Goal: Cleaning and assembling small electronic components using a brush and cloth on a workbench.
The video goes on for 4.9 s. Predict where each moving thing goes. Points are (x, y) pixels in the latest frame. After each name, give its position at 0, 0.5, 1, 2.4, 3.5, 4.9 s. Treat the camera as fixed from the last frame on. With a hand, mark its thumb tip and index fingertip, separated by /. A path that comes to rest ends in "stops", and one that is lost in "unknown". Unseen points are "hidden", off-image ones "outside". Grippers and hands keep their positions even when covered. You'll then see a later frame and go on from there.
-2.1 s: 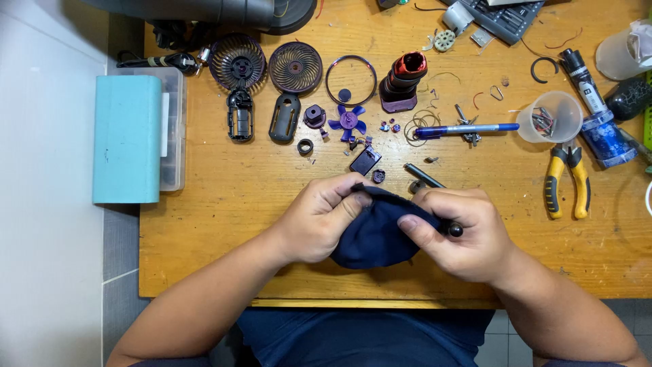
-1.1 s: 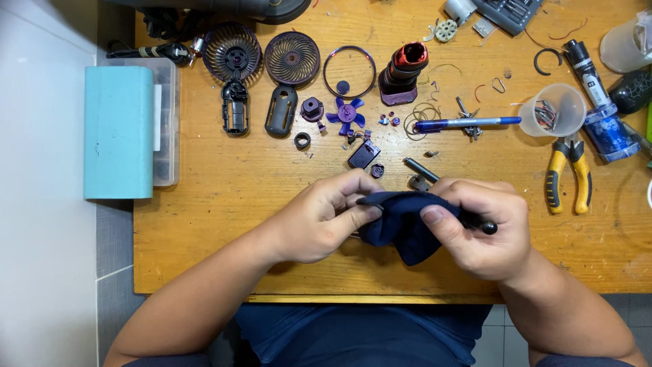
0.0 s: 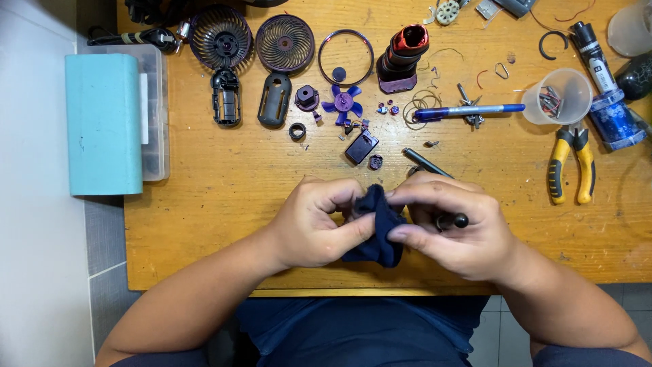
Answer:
navy blue cloth: (379, 228) (406, 249) (410, 251) (394, 246) stops
black-handled brush: (450, 220) (456, 214) (468, 203) (469, 206) (465, 209) (466, 202)
left hand: (380, 215)/(362, 224) (387, 226)/(388, 231) (385, 222)/(383, 223) (378, 217)/(383, 214) (377, 209)/(387, 204) (384, 211)/(388, 196)
right hand: (394, 232)/(389, 204) (412, 210)/(402, 208) (419, 190)/(408, 198) (415, 210)/(405, 189) (409, 221)/(404, 206) (419, 201)/(412, 181)

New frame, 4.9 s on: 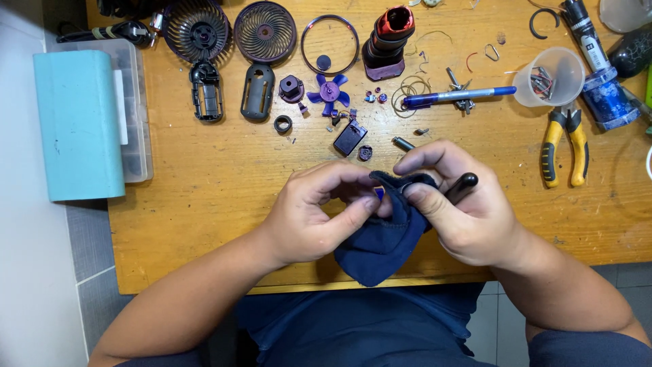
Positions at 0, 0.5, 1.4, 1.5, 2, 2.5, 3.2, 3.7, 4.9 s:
navy blue cloth: (383, 239) (392, 229) (369, 233) (368, 228) (368, 234) (362, 233) (367, 233) (364, 232) (380, 223)
black-handled brush: (458, 190) (449, 185) (450, 209) (448, 211) (447, 198) (434, 208) (441, 207) (443, 211) (448, 204)
left hand: (374, 202)/(379, 186) (382, 214)/(377, 190) (369, 206)/(377, 195) (367, 204)/(375, 192) (368, 204)/(368, 203) (367, 201)/(363, 201) (363, 206)/(360, 205) (341, 196)/(341, 204) (364, 216)/(368, 202)
right hand: (410, 190)/(403, 170) (390, 196)/(395, 185) (393, 213)/(394, 206) (390, 213)/(389, 201) (389, 214)/(390, 203) (384, 216)/(388, 198) (392, 204)/(391, 196) (404, 209)/(395, 199) (398, 198)/(396, 196)

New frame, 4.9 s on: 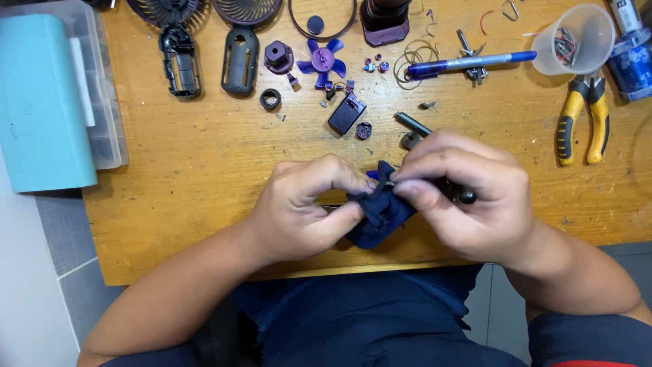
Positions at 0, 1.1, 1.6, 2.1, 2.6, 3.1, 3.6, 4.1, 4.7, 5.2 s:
navy blue cloth: (380, 212) (303, 204) (317, 196) (330, 172) (346, 178) (346, 160) (351, 142) (344, 189) (376, 194) (361, 190)
black-handled brush: (458, 192) (411, 161) (432, 142) (443, 109) (434, 190) (453, 164) (459, 163) (475, 176) (451, 169) hidden
small gray curved magnet: (390, 185) hidden (386, 157) (386, 157) hidden hidden hidden hidden hidden hidden
small gray curved magnet: (427, 105) (427, 105) (425, 104) (423, 103) (362, 187) (377, 164) (385, 153) hidden hidden hidden
left hand: (362, 203)/(366, 188) (295, 169)/(306, 164) (293, 162)/(322, 156) (314, 132)/(333, 113) (331, 146)/(350, 121) (353, 168)/(365, 162) (316, 134)/(362, 140) (281, 157)/(308, 173) (369, 176)/(370, 162) (340, 157)/(349, 173)
right hand: (400, 185)/(398, 182) (411, 158)/(384, 137) (442, 142)/(409, 116) (436, 110)/(429, 96) (378, 191)/(371, 180) (389, 172)/(397, 156) (393, 161)/(404, 133) (415, 183)/(430, 133) (394, 175)/(400, 141) outside

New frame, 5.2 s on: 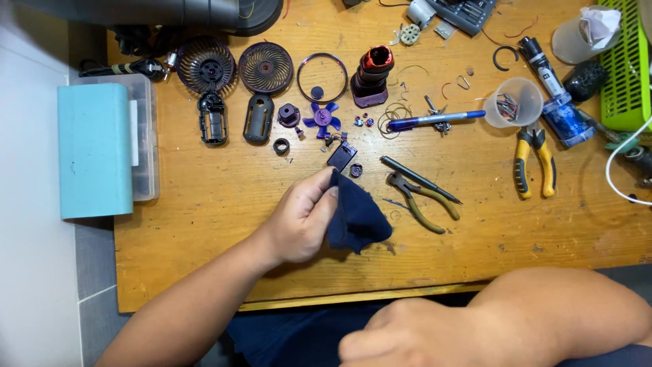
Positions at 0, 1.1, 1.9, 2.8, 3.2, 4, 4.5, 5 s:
navy blue cloth: (357, 214) (306, 158) (298, 153) (324, 168) (343, 177) (338, 169) (329, 161) (316, 150)
black-handled brush: hidden (367, 213) (363, 213) (418, 185) (377, 222) (373, 215) (394, 201) (376, 191)
small blue motor housing: (368, 201) (368, 201) (354, 187) (373, 176) (337, 201) (336, 200) (329, 194) (313, 184)
small gray curved magnet: hidden hidden hidden hidden hidden hidden (338, 199) (321, 191)
left hand: (339, 188)/(346, 201) (285, 164)/(273, 127) (278, 144)/(287, 128) (323, 159)/(327, 141) (341, 179)/(352, 182) (330, 176)/(335, 175) (325, 165)/(323, 168) (311, 155)/(301, 162)
right hand: outside (363, 212)/(350, 190) (373, 217)/(344, 194) (389, 192)/(387, 176) (362, 222)/(351, 212) (353, 217)/(353, 210) (380, 202)/(372, 193) (351, 202)/(346, 181)

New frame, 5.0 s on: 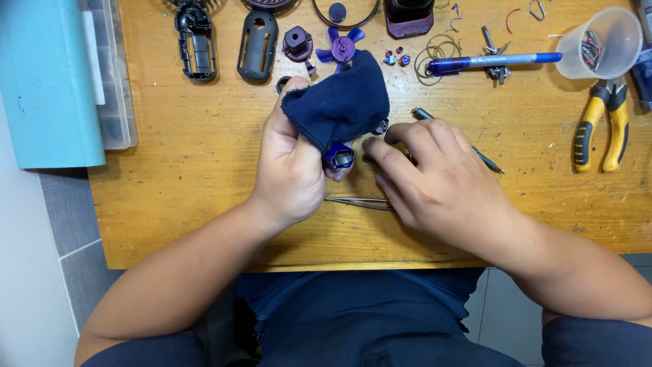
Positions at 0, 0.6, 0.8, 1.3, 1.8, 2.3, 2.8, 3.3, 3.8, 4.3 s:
navy blue cloth: (340, 102) (332, 92) (345, 101) (363, 114) (370, 121) (348, 102) (350, 111) (368, 132) (385, 142) (326, 120)
black-handled brush: (438, 179) (407, 159) stops
metal tweezers: (361, 202) (402, 214) (456, 214) (425, 213) (419, 214) (496, 167) (476, 83) (481, 115) stops
small blue motor housing: (339, 156) (339, 147) (352, 155) (359, 169) (362, 174) (346, 157) (343, 167) (347, 184) (362, 193) (434, 109)
small gray curved magnet: (343, 159) (342, 150) (355, 157) (369, 153) (384, 148) (398, 143) stops
left hand: (333, 108)/(319, 117) (329, 103)/(318, 108) (338, 111)/(346, 102) (351, 127)/(353, 127) (354, 129)/(358, 131) (343, 103)/(336, 108) (339, 107)/(326, 125) (357, 128)/(365, 134) (375, 138)/(379, 151) (293, 86)/(339, 90)
right hand: (376, 170)/(372, 143) (408, 229)/(394, 211) (420, 215)/(436, 194) (404, 211)/(407, 198) (416, 214)/(397, 196) (445, 168)/(463, 145) (463, 99)/(467, 89) (444, 106)/(455, 77) (357, 241)/(371, 178) (431, 120)/(432, 91)

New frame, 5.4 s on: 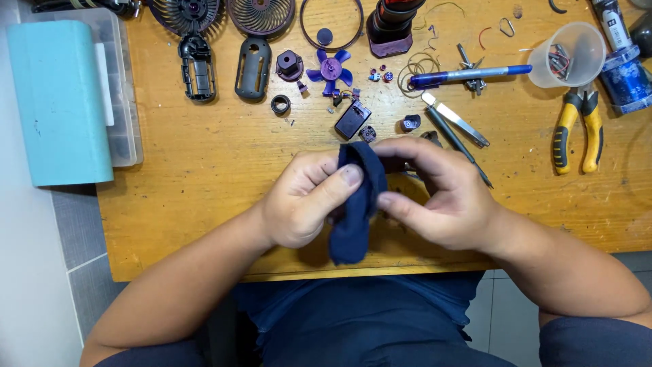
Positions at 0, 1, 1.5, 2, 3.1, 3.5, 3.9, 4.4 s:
navy blue cloth: (357, 200) (370, 182) (378, 190) (379, 175) (385, 189) (387, 182) (390, 224) (392, 225)
left hand: (355, 174)/(362, 203) (364, 176)/(360, 213) (369, 159)/(380, 178) (363, 160)/(375, 149) (372, 182)/(394, 184) (382, 202)/(384, 196) (385, 204)/(391, 196) (377, 200)/(378, 203)
right hand: (381, 202)/(373, 150) (400, 186)/(385, 145) (399, 159)/(391, 160) (410, 162)/(411, 174) (390, 189)/(381, 170) (394, 200)/(392, 197) (397, 211)/(397, 209) (401, 198)/(409, 209)

